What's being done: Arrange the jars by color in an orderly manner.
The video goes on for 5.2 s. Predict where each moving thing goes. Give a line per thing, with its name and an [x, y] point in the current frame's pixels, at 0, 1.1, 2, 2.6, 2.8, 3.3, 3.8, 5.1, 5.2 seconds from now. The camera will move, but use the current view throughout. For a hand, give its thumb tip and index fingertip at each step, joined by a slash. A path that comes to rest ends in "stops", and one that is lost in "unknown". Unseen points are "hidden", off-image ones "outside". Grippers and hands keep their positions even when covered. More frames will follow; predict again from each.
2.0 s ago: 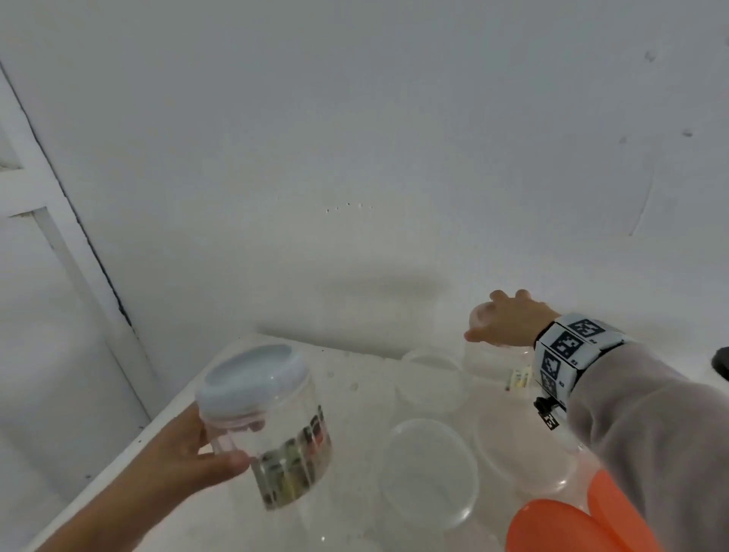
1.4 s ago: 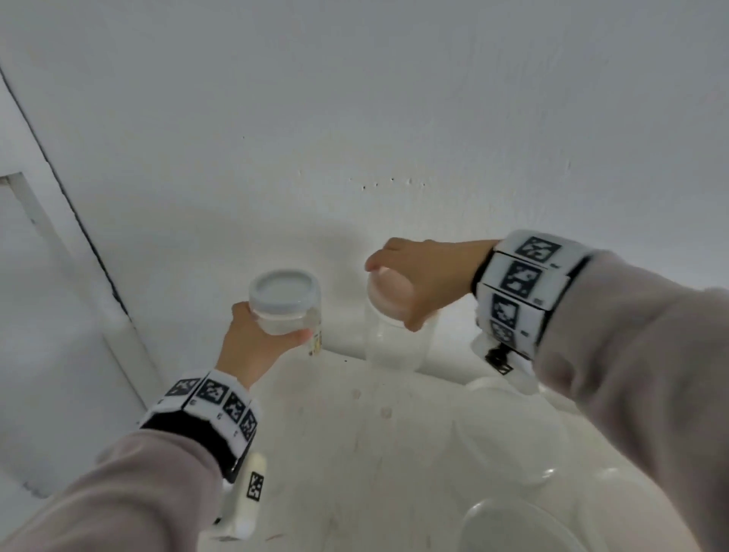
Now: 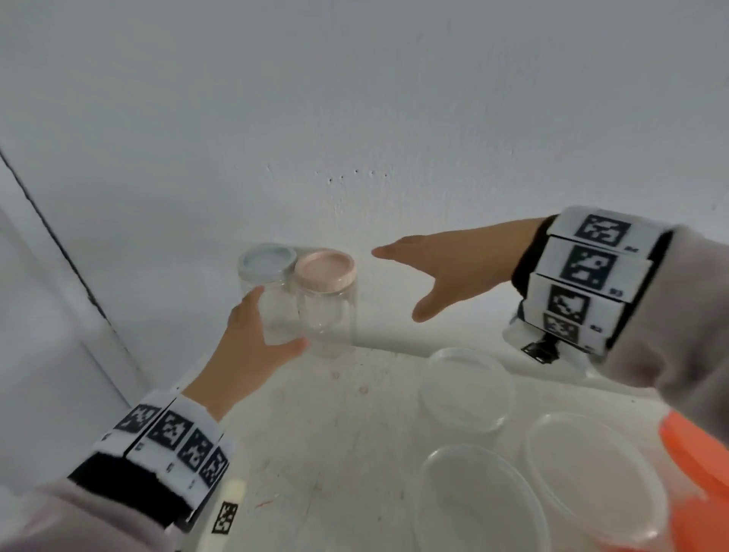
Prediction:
small clear jar with clear lid: [465, 401] [472, 391] [401, 332] [396, 332] stops
small clear jar with clear lid: [592, 484] [549, 420] [464, 339] [458, 336] [463, 340] stops
wider clear jar with clear lid: [476, 506] [476, 506] [476, 506] [476, 506] [476, 506] [476, 506] [475, 360] [447, 267] [447, 267]
left hand: [310, 342]/[264, 286] [495, 422]/[467, 337] [416, 334]/[396, 289] [407, 333]/[399, 285] [440, 342]/[429, 289] outside/[509, 440] [512, 424]/[493, 311] [569, 432]/[559, 358] outside/[628, 445]
right hand: [412, 317]/[375, 247] [554, 467]/[521, 370] [445, 337]/[479, 296] [441, 335]/[467, 287] [475, 327]/[486, 268] outside/[600, 481] outside/[603, 512] outside/[610, 498] outside/[637, 492]

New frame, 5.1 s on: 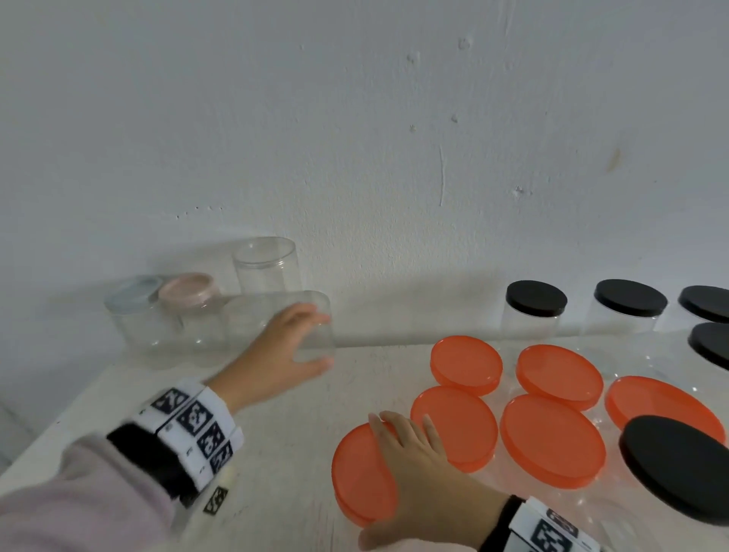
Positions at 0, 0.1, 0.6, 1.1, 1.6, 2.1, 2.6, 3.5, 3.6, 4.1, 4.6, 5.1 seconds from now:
clear jar with orange lid: [371, 487] [371, 487] [384, 489] [364, 460] [347, 445] [352, 445] [344, 461] [352, 436] [352, 435] [357, 413] [364, 368] [364, 345]
clear jar with orange lid: [456, 435] [456, 435] [445, 438] [446, 448] [446, 448] [446, 448] [446, 448] [465, 346] [475, 329] [476, 329] [453, 317] [426, 295]
clear jar with orange lid: [550, 453] [550, 453] [550, 453] [550, 453] [541, 451] [446, 365] [331, 395] [347, 373] [348, 372] [353, 353] [361, 316] [361, 296]
clear jar with orange lid: [466, 370] [466, 370] [466, 370] [466, 370] [466, 370] [466, 370] [466, 370] [466, 370] [466, 370] [464, 385] [447, 367] [421, 341]
left hand: [334, 364]/[334, 319] [361, 420]/[364, 362] [400, 542]/[383, 423] [380, 496]/[360, 405] [366, 471]/[337, 396] [373, 470]/[331, 386] [360, 482]/[321, 385] [375, 446]/[336, 370] [374, 442]/[343, 372] [376, 413]/[335, 362] [380, 361]/[340, 331] [382, 338]/[334, 312]
right hand: [353, 528]/[367, 401] [360, 505]/[379, 392] [430, 468]/[454, 382] [471, 436]/[513, 373] [504, 452]/[531, 393] [410, 379]/[439, 297] [302, 408]/[334, 321] [433, 352]/[487, 290] [444, 334]/[499, 281] [448, 347]/[526, 308] [420, 364]/[475, 337] [401, 336]/[448, 312]

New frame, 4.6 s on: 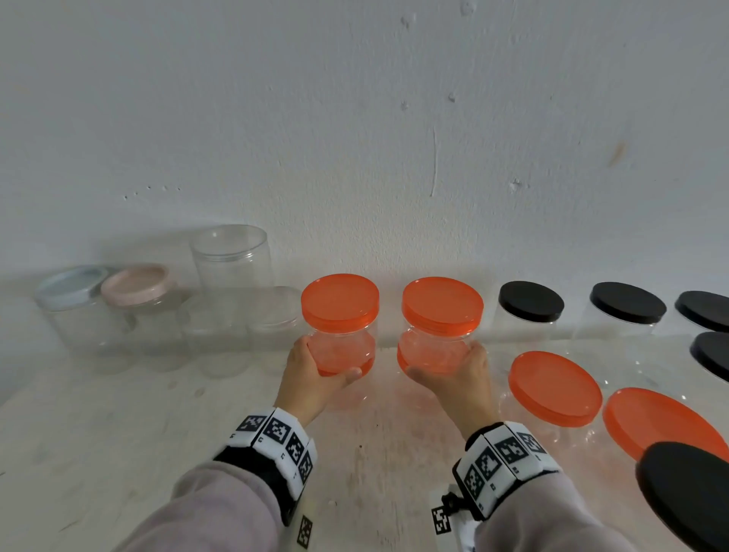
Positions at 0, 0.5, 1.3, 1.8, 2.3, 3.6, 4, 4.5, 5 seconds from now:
clear jar with orange lid: [343, 374] [342, 348] [342, 338] stops
clear jar with orange lid: [441, 319] [411, 294] [407, 284] stops
clear jar with orange lid: [341, 316] [340, 294] [339, 286] stops
clear jar with orange lid: [433, 373] [404, 341] [403, 333] stops
clear jar with orange lid: [551, 402] [551, 402] [551, 402] [551, 402] [551, 402] [551, 402] [551, 402] [566, 412] [504, 385]
clear jar with orange lid: [657, 429] [657, 429] [657, 429] [657, 429] [657, 429] [646, 339] [586, 350] [562, 347] [495, 328]
tall clear jar with black lid: [683, 509] [683, 509] [683, 509] [683, 509] [647, 530] outside outside outside [682, 541]
left hand: [360, 367]/[316, 333] [362, 341]/[310, 311] [348, 336]/[309, 314] [400, 369]/[390, 343] [619, 465]/[596, 405] [674, 358]/[605, 276] [615, 380]/[547, 286] [593, 429]/[511, 349] [528, 394]/[464, 342]
right hand: [405, 371]/[464, 340] [384, 339]/[435, 313] [386, 340]/[440, 305] [484, 372]/[508, 316] [650, 535]/[662, 442] outside outside outside outside/[722, 469]

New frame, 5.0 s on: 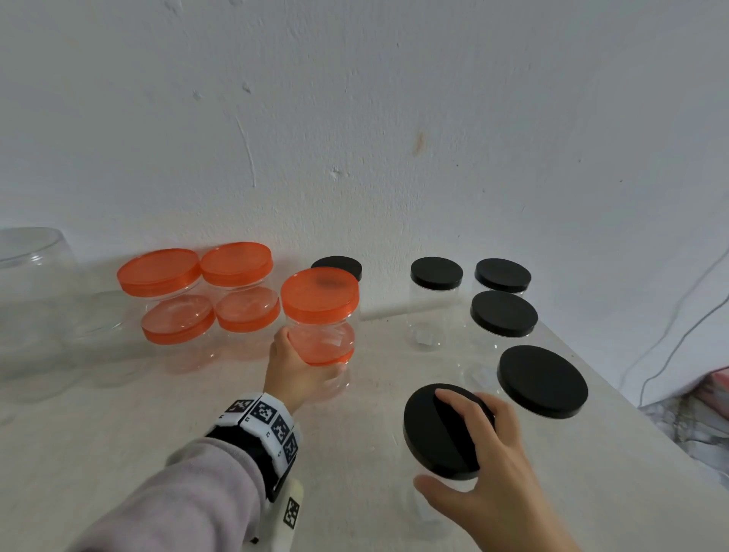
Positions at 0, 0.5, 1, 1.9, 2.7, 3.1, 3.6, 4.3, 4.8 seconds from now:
clear jar with orange lid: [322, 361] [298, 347] [307, 329] [308, 313] [309, 295] stops
clear jar with orange lid: [320, 308] [294, 297] [305, 283] [305, 269] stops
tall clear jar with black lid: [442, 467] [404, 427] [400, 403] [396, 399] [371, 366] [319, 352] [323, 357] stops
tall clear jar with black lid: [530, 418] [530, 418] [530, 418] [530, 418] [516, 413] [396, 338] [369, 328] stops
tall clear jar with black lid: [432, 303] [432, 303] [432, 303] [432, 303] [432, 303] [432, 303] [432, 303] [422, 291] [399, 275]
left hand: [348, 366]/[300, 325] [324, 347]/[263, 314] [333, 324]/[273, 315] [326, 315]/[289, 310] [395, 350]/[368, 294] [342, 332]/[308, 291] [346, 339]/[317, 293] [347, 340]/[320, 296] [348, 339]/[325, 297]
right hand: [409, 484]/[433, 401] [368, 432]/[392, 363] [362, 404]/[387, 340] [362, 397]/[387, 336] [488, 400]/[519, 348] [373, 328]/[397, 279] [357, 303]/[380, 269] [405, 272]/[446, 255] [389, 265]/[412, 246]

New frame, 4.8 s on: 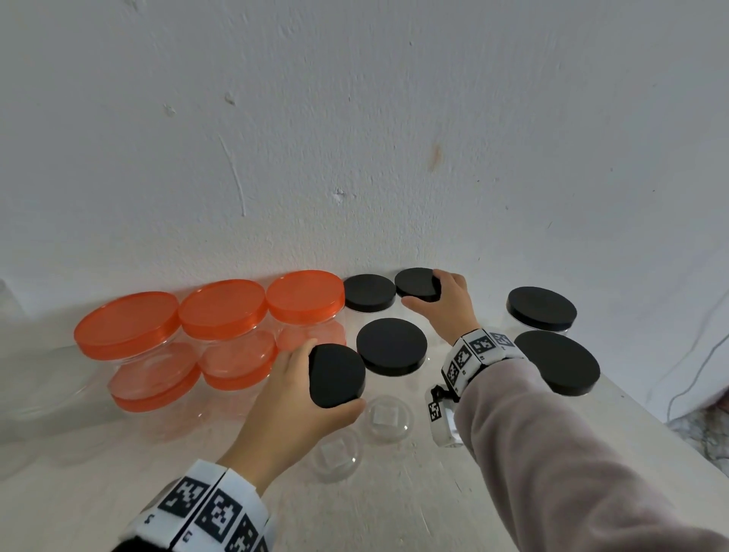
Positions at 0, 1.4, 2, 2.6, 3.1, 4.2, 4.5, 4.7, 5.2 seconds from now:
tall clear jar with black lid: [551, 379] [479, 375] [456, 355] [456, 355] [456, 355] [497, 341] [498, 334] [508, 332] [508, 332]
tall clear jar with black lid: [417, 310] [432, 303] stops
tall clear jar with black lid: [532, 328] [532, 328] [532, 328] [489, 304] [463, 290] [487, 297] stops
right hand: [405, 298]/[429, 274] [461, 361]/[477, 317] [476, 303]/[494, 268] [476, 304]/[490, 272] [455, 293]/[462, 264] [479, 324]/[496, 287] [482, 316]/[500, 283] [474, 313]/[499, 271] [379, 376]/[383, 323]

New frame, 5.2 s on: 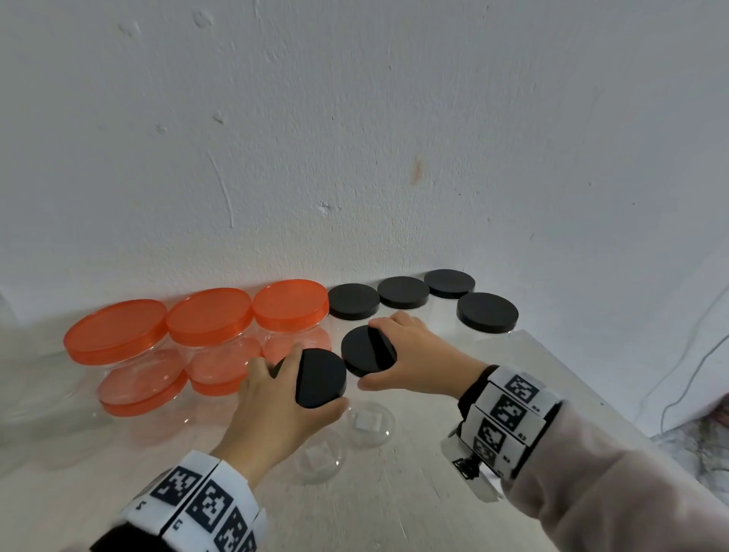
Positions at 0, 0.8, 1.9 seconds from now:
tall clear jar with black lid: [318, 418] [373, 372] [374, 373]
tall clear jar with black lid: [369, 387] [425, 361] [426, 357]
left hand: [347, 402]/[311, 345] [400, 354]/[359, 318] [398, 360]/[349, 307]
right hand: [359, 383]/[365, 331] [412, 345]/[423, 309] [463, 333]/[471, 294]

